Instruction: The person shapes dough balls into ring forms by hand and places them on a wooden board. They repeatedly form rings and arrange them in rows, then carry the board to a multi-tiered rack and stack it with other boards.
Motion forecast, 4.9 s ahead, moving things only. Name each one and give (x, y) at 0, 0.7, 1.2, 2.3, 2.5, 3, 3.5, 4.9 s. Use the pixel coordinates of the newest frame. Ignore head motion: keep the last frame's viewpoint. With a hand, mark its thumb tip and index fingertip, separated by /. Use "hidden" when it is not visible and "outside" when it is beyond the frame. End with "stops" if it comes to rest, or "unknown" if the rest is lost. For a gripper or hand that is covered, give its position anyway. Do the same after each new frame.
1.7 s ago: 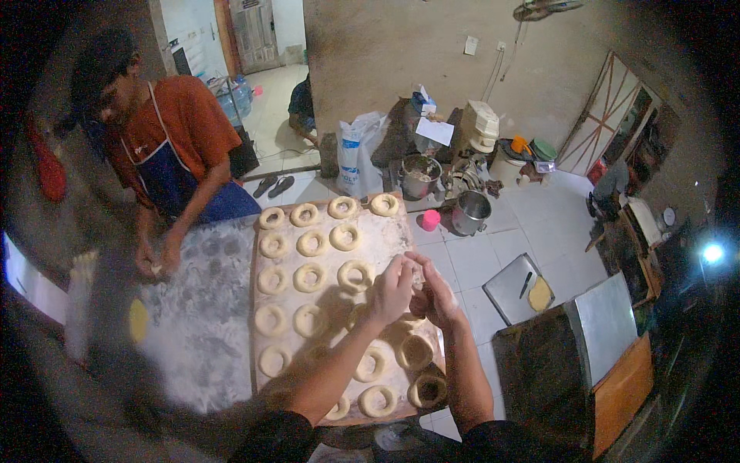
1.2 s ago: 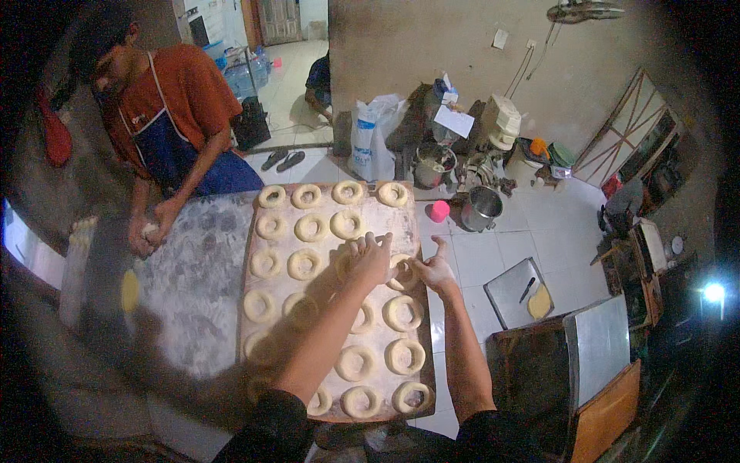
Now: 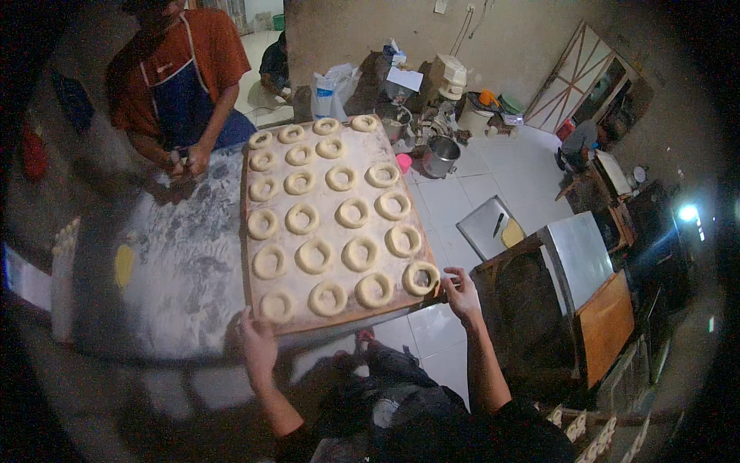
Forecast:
wooden board of dough rings: (330, 214) (330, 214) (325, 218) (313, 212) (327, 217) (274, 253) (268, 239) (381, 211)
dough ring: (383, 175) (383, 175) (383, 175) (374, 164) (383, 158) (282, 182) (257, 164) hidden
left hand: (263, 321)/(246, 313) (262, 348)/(246, 337) (254, 321)/(240, 309) (230, 299)/(231, 303) (267, 324)/(269, 324) (341, 354)/(327, 352) (413, 265)/(382, 279) (436, 256)/(414, 281)
right hand: (446, 276)/(446, 272) (435, 295)/(431, 283) (418, 279)/(416, 261) (436, 223)/(411, 236) (454, 221)/(438, 234) (377, 187)/(370, 183) (315, 111)/(300, 124) (250, 137)/(235, 155)

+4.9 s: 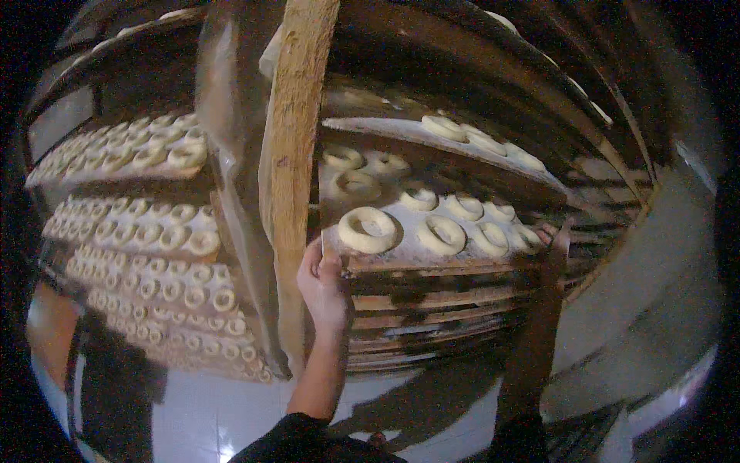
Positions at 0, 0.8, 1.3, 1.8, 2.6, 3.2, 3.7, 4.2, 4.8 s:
left hand: (327, 250)/(333, 232) outside unknown

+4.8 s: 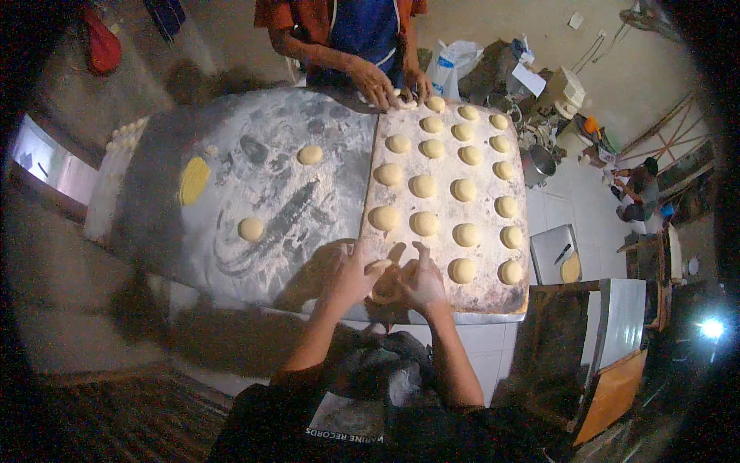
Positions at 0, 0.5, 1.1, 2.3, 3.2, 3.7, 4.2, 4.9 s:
dough ball shaped into a ring: (385, 281) (350, 291) stops
dough ball: (384, 218) (373, 215) (270, 191) (244, 209) stops
dough ball shaped into a ring: (462, 270) (463, 271) (323, 192) (293, 233) (432, 266) (424, 297) (414, 295) (414, 298)
dough ball: (424, 223) (424, 223) (424, 223) (424, 223) (424, 223) (424, 223) (424, 223) (275, 244)
dough ball shaped into a ring: (466, 235) (466, 235) (466, 235) (466, 235) (466, 235) (466, 235) (466, 235) (282, 203)
left hand: (378, 265)/(360, 241) (398, 218)/(386, 200) (292, 191)/(282, 181) (285, 214)/(300, 214) (424, 241)/(420, 232) (428, 262)/(423, 247) (404, 297)/(400, 260) (285, 239)/(281, 230)
right hand: (396, 271)/(417, 244) (469, 268)/(484, 264) (330, 192)/(334, 180) (298, 209)/(306, 196) (487, 243)/(446, 226) (451, 257)/(441, 252) (416, 300)/(438, 271) (306, 208)/(307, 195)

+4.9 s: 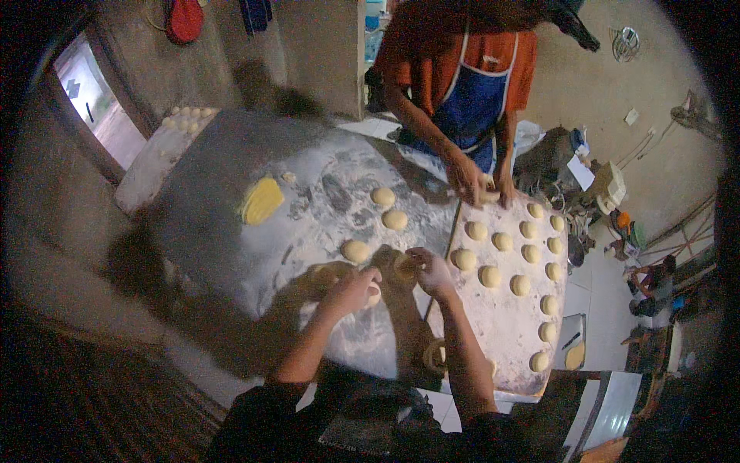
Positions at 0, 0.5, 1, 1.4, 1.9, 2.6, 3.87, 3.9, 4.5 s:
dough ball shaped into a ring: (406, 265) (376, 250) (351, 244) (374, 259) (435, 302) (532, 377) (515, 377) stops
left hand: (376, 290)/(374, 280) (385, 261)/(381, 247) (360, 249)/(357, 228) (388, 272)/(380, 256) (431, 312)/(431, 306) (534, 350)/(529, 344) (463, 365)/(484, 334) (464, 365)/(486, 334) (473, 358)/(486, 331)
right hand: (408, 269)/(409, 256) (394, 269)/(406, 238) (383, 257)/(379, 239) (393, 256)/(389, 247) (438, 310)/(440, 297) (532, 360)/(541, 340) (479, 360)/(507, 338) (479, 358)/(509, 338) (526, 350)/(537, 351)

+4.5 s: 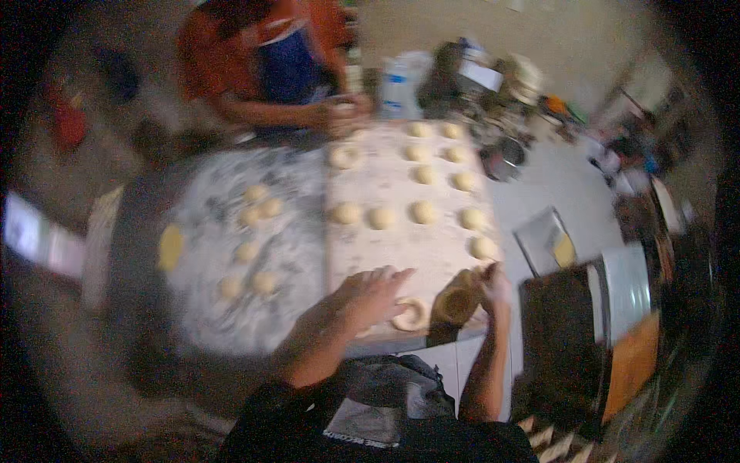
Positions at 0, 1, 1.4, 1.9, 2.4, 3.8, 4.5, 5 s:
dough ball shaped into a ring: (483, 248) (256, 250) (226, 267) (241, 277) (373, 300) (495, 297) (498, 303) (498, 303)
dough ball: (471, 219) (471, 219) (471, 219) (471, 219) (471, 219) (471, 219) (317, 259) hidden
dough ball shaped into a ring: (472, 219) (472, 219) (472, 219) (472, 219) (472, 219) (472, 219) (352, 256) (257, 235)
left hand: (403, 303)/(406, 272) (252, 261)/(245, 247) (209, 264)/(209, 248) (230, 264)/(246, 263) (352, 263)/(361, 258) (490, 284)/(485, 252) (327, 258)/(319, 240) (272, 242)/(269, 235)
right hand: (472, 274)/(488, 270) (253, 230)/(251, 202) (225, 258)/(234, 233) (235, 254)/(237, 233) (397, 275)/(377, 251) (495, 296)/(522, 279) (365, 258)/(357, 239) (273, 237)/(274, 226)

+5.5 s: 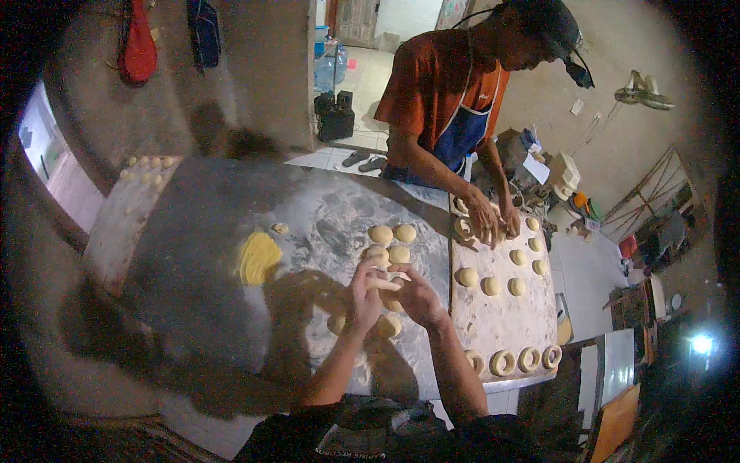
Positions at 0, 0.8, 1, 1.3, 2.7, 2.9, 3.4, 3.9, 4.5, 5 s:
dough ball shaped into a ring: (385, 281) (464, 313) (489, 317) (522, 318) (473, 322) (473, 322) (473, 322) (473, 322) (473, 322) hidden
dough ball: (467, 277) (467, 277) (467, 277) (467, 277) (459, 278) (448, 275) (342, 275) stops
dough ball shaped into a ring: (490, 286) (490, 286) (490, 286) (490, 286) (482, 284) (467, 278) (398, 274) (387, 291) (393, 303) (481, 330)
left hand: (380, 281)/(375, 258) (440, 293)/(440, 290) (466, 294)/(463, 294) (500, 298)/(497, 298) (469, 273)/(458, 260) (453, 278)/(449, 271) (338, 267)/(333, 253) (384, 300)/(379, 287) (387, 304)/(380, 286) (459, 308)/(457, 306)
right hand: (408, 288)/(391, 267) (481, 295)/(469, 275) (513, 294)/(492, 283) (547, 303)/(528, 286) (480, 279)/(485, 277) (464, 279)/(470, 270) (399, 278)/(403, 267) (388, 299)/(391, 272) (399, 298)/(393, 280) (492, 314)/(488, 294)

